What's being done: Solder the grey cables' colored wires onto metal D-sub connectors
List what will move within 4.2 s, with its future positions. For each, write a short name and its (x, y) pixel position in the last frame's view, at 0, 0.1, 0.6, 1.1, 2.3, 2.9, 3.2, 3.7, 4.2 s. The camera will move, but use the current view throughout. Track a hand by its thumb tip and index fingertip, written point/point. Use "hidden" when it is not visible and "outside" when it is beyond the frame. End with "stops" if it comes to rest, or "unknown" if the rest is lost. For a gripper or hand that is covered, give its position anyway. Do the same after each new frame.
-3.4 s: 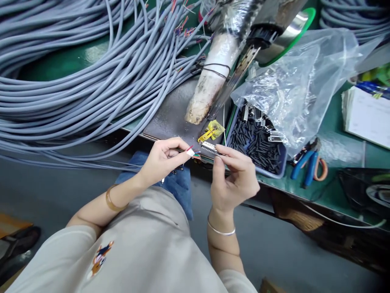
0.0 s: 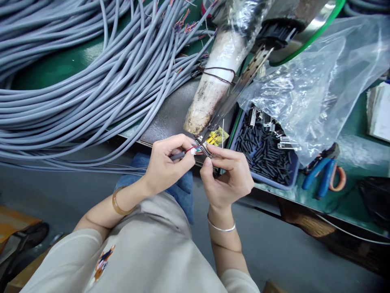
grey cable with colored wires: (185, 154) (185, 154) (185, 152) (188, 156) (186, 152) (186, 150) (185, 149) (186, 155) (180, 162)
metal D-sub connector: (203, 147) (203, 147) (206, 149) (200, 150) (201, 147) (200, 144) (202, 145) (199, 148) (196, 152)
left hand: (196, 151)/(191, 159) (196, 152)/(192, 159) (196, 151)/(192, 157) (197, 155)/(192, 160) (197, 152)/(191, 158) (195, 150)/(191, 155) (197, 150)/(192, 155) (197, 158)/(191, 150) (192, 164)/(189, 160)
right hand: (203, 157)/(207, 164) (204, 157)/(207, 164) (203, 155)/(205, 162) (204, 158)/(207, 162) (203, 156)/(206, 160) (200, 152)/(203, 158) (199, 152)/(203, 155) (202, 156)/(205, 162) unknown

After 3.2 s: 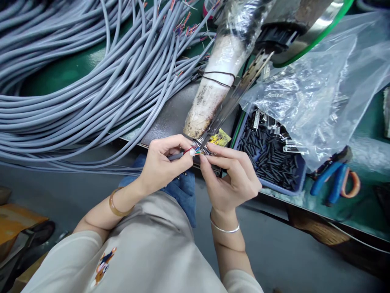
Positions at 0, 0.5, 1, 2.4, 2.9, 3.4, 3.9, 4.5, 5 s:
grey cable with colored wires: (185, 153) (186, 159) (180, 166) (178, 170) (179, 171) (185, 159) (183, 155) (181, 154) (182, 152)
metal D-sub connector: (202, 149) (200, 152) (196, 156) (197, 162) (197, 163) (198, 153) (201, 148) stops
thin silver solder wire: (219, 139) (222, 140) hidden (216, 147) (216, 147) (218, 142) hidden hidden hidden
left hand: (197, 154)/(192, 159) (197, 162)/(191, 154) (192, 168)/(189, 164) (185, 173)/(185, 171) (187, 177)/(185, 172) (195, 161)/(188, 164) (194, 156)/(190, 160) (194, 153)/(189, 158) (194, 151)/(189, 157)

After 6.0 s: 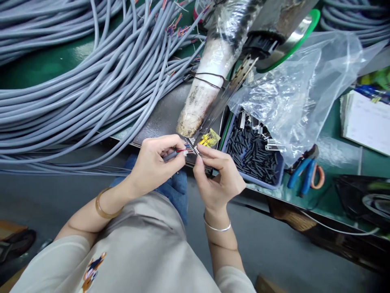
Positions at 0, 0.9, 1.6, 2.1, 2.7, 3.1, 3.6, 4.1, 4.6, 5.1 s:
left hand: (184, 153)/(184, 158) (186, 155)/(184, 159) (187, 152)/(184, 157) (187, 150)/(184, 156) (187, 152)/(186, 158) (186, 154)/(185, 158) (186, 154)/(185, 159) (191, 159)/(182, 157) (190, 153)/(180, 154) (191, 155)/(181, 155)

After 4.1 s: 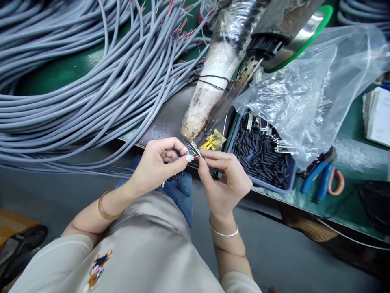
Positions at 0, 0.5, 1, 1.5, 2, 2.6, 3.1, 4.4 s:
grey cable with colored wires: (183, 155) (181, 151) (181, 151) (183, 160) (183, 171) (176, 169) (173, 171) (182, 156)
metal D-sub connector: (194, 148) (195, 146) (196, 147) (199, 154) (204, 176) (189, 162) (191, 160) (195, 150)
thin silver solder wire: (224, 130) (224, 129) (222, 130) (222, 136) (225, 143) (238, 155) (242, 169) (225, 131)
left hand: (196, 160)/(186, 158) (195, 154)/(184, 155) (195, 156)/(185, 156) (199, 167)/(188, 164) (197, 176)/(188, 167) (190, 176)/(182, 170) (180, 174)/(177, 172) (193, 157)/(185, 158)
right hand: (199, 159)/(201, 165) (198, 155)/(200, 160) (197, 157)/(199, 164) (206, 167)/(209, 172) (204, 174)/(208, 179) (255, 188)/(263, 182) (236, 250)/(238, 250) (199, 165)/(199, 173)

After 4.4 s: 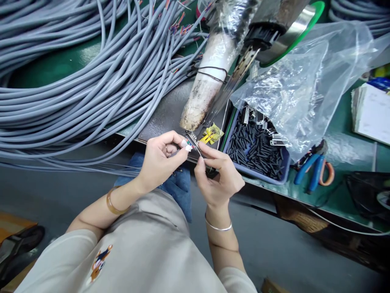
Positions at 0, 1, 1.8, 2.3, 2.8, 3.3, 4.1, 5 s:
grey cable with colored wires: (181, 149) (180, 147) (184, 156) (181, 184) (170, 170) (207, 215) (177, 169) (185, 175)
metal D-sub connector: (194, 143) (195, 140) (198, 149) (199, 169) (183, 153) (231, 216) (193, 159) (196, 163)
thin silver solder wire: (224, 124) (224, 117) (212, 137) (205, 149) (211, 146) (213, 142) (217, 135) (217, 135)
small black heat-shrink sleeve: hidden hidden hidden hidden hidden (257, 146) (200, 170) hidden
left hand: (192, 150)/(184, 151) (193, 145)/(185, 149) (195, 157)/(189, 160) (185, 188)/(186, 190) (172, 175)/(179, 169) (208, 216)/(208, 216) (184, 169)/(185, 173) (190, 186)/(197, 185)
right hand: (198, 158)/(198, 165) (197, 152)/(199, 156) (202, 156)/(205, 157) (203, 170)/(206, 171) (178, 173)/(179, 182) (258, 145)/(252, 147) (209, 170)/(203, 170) (204, 166)/(199, 159)

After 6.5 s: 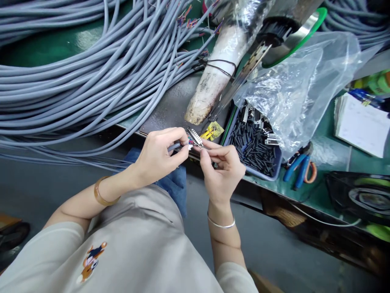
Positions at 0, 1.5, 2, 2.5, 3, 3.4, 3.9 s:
grey cable with colored wires: (180, 146) (189, 136) (186, 139) (180, 153) (176, 160) (177, 151) (182, 140)
metal D-sub connector: (195, 138) (202, 131) (199, 133) (198, 149) (195, 157) (189, 140) (198, 132)
thin silver solder wire: (212, 130) (217, 125) (217, 120) (216, 133) (213, 138) (218, 143) (216, 124)
left hand: (185, 145)/(184, 151) (192, 135)/(191, 143) (191, 136)/(189, 144) (192, 148)/(195, 153) (187, 159)/(191, 161) (183, 147)/(188, 151) (189, 136)/(194, 139)
right hand: (200, 150)/(202, 154) (200, 141)/(203, 146) (198, 141)/(201, 145) (201, 150)/(205, 153) (198, 157)/(201, 159) (227, 159)/(241, 148) (200, 145)/(203, 146)

